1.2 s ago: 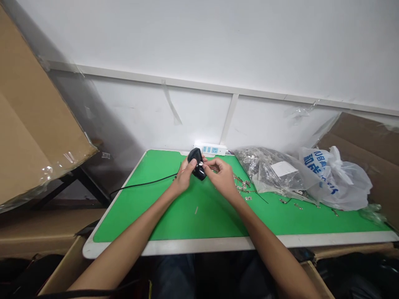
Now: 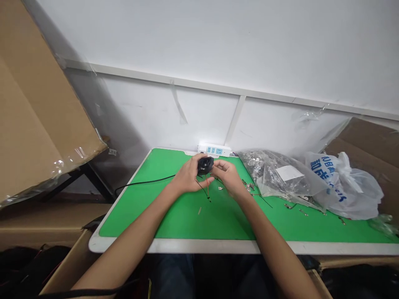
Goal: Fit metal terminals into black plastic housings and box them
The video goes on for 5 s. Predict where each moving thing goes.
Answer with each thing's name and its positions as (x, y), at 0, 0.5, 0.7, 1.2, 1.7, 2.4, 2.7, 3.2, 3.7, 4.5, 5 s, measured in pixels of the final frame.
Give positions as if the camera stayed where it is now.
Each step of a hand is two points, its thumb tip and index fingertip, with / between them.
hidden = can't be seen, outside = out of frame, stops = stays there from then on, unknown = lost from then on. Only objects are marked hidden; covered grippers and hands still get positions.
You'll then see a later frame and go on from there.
black plastic housing with wires: (205, 165) (212, 168) (212, 168) (211, 165) (200, 160) (202, 166) (203, 168) (203, 168) (204, 171) (202, 174) (202, 168)
left hand: (212, 180)/(207, 156) (215, 179)/(216, 160) (216, 180)/(216, 161) (214, 177)/(215, 158) (202, 156)/(205, 155) (205, 162)/(208, 164) (206, 163)/(209, 165) (206, 164)/(209, 166) (208, 167)/(210, 169) (207, 168)/(208, 169) (206, 162)/(208, 165)
right hand: (207, 166)/(209, 167) (213, 165)/(213, 167) (213, 167)/(213, 168) (212, 166)/(213, 167) (216, 167)/(215, 165) (204, 180)/(207, 171) (206, 180)/(205, 171) (207, 181)/(205, 174) (205, 184)/(205, 177) (203, 184)/(203, 179) (206, 180)/(204, 170)

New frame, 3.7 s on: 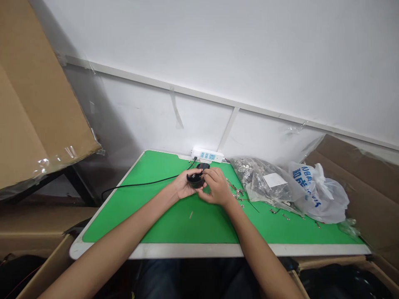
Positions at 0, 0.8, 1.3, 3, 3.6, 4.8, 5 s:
black plastic housing with wires: (198, 176) (195, 179) (196, 172) (199, 168) (198, 173) (198, 178) (198, 178)
left hand: (202, 172)/(204, 174) (201, 173)/(202, 174) (200, 167)/(202, 170) (205, 178)/(201, 156) (203, 173)/(202, 169) (202, 172)/(204, 174) (204, 174)/(202, 173)
right hand: (198, 188)/(198, 182) (196, 189)/(196, 183) (199, 184)/(198, 175) (214, 165)/(210, 168) (206, 173)/(204, 171) (203, 174)/(203, 175) (204, 174)/(203, 175)

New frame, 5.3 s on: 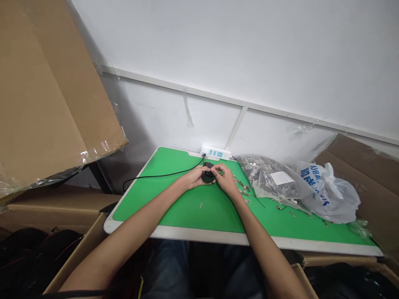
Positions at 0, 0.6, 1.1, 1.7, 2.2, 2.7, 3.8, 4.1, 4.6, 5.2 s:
left hand: (212, 171)/(212, 170) (211, 171)/(210, 170) (210, 167)/(211, 167) (213, 171)/(214, 161) (211, 167)/(216, 166) (210, 165)/(213, 162) (208, 165)/(209, 162) (207, 164)/(209, 162) (210, 167)/(212, 165) (209, 168)/(213, 166)
right hand: (211, 169)/(211, 171) (210, 169)/(210, 172) (209, 168)/(210, 169) (216, 165)/(217, 170) (222, 160)/(216, 167) (220, 162)/(210, 164) (214, 165)/(205, 164) (220, 161)/(206, 163) (216, 172)/(210, 168) (217, 174)/(210, 169)

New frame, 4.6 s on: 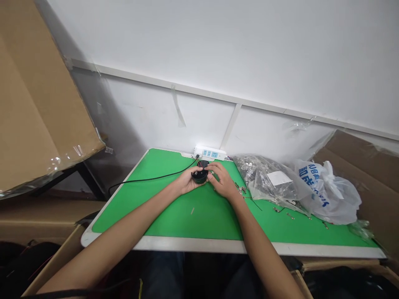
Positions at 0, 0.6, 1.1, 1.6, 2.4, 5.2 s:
black plastic housing with wires: (200, 173) (200, 174) (200, 173) (205, 174) (203, 175) (214, 184)
left hand: (203, 169)/(206, 167) (202, 170)/(206, 168) (202, 169)/(206, 167) (204, 170)/(210, 170) (210, 171)/(209, 169) (215, 192)/(219, 177)
right hand: (208, 175)/(203, 171) (209, 178)/(202, 172) (213, 170)/(202, 169) (207, 171)/(207, 171) (217, 162)/(214, 162) (219, 160)/(207, 169)

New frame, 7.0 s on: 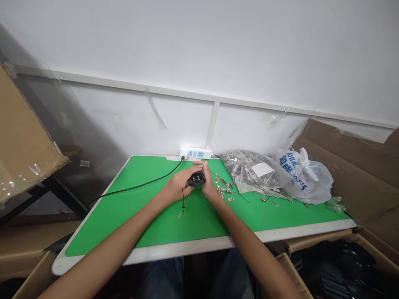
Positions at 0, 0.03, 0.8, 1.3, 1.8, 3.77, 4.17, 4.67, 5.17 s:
black plastic housing with wires: (196, 179) (196, 178) (203, 174) (196, 173) (192, 176) (198, 172) (202, 179) (203, 176) (205, 169)
left hand: (195, 182)/(203, 168) (195, 182)/(203, 168) (200, 182)/(203, 165) (197, 178)/(199, 163) (192, 179)/(194, 167) (200, 175)/(201, 166) (197, 178)/(203, 170) (204, 181)/(204, 168) (203, 175)/(198, 165)
right hand: (207, 161)/(194, 163) (207, 161)/(194, 163) (214, 158)/(201, 158) (204, 161)/(195, 159) (194, 166)/(189, 161) (202, 163)/(193, 165) (201, 166)/(190, 162) (203, 166)/(194, 160) (209, 158)/(199, 161)

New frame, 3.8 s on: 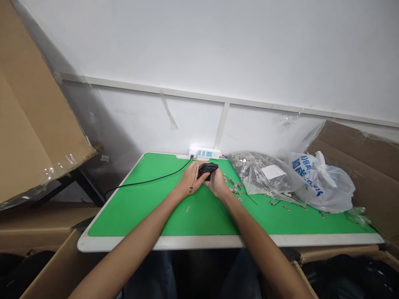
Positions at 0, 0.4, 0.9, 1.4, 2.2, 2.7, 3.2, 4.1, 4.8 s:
black plastic housing with wires: (206, 170) (210, 177) (211, 175) (213, 168) (219, 169) (214, 173) (215, 168) (215, 166) (220, 164)
right hand: (210, 161)/(201, 163) (209, 164)/(199, 160) (211, 165)/(203, 158) (217, 157)/(207, 160) (226, 156)/(215, 156) (220, 158)/(210, 159) (220, 155)/(208, 160) unknown

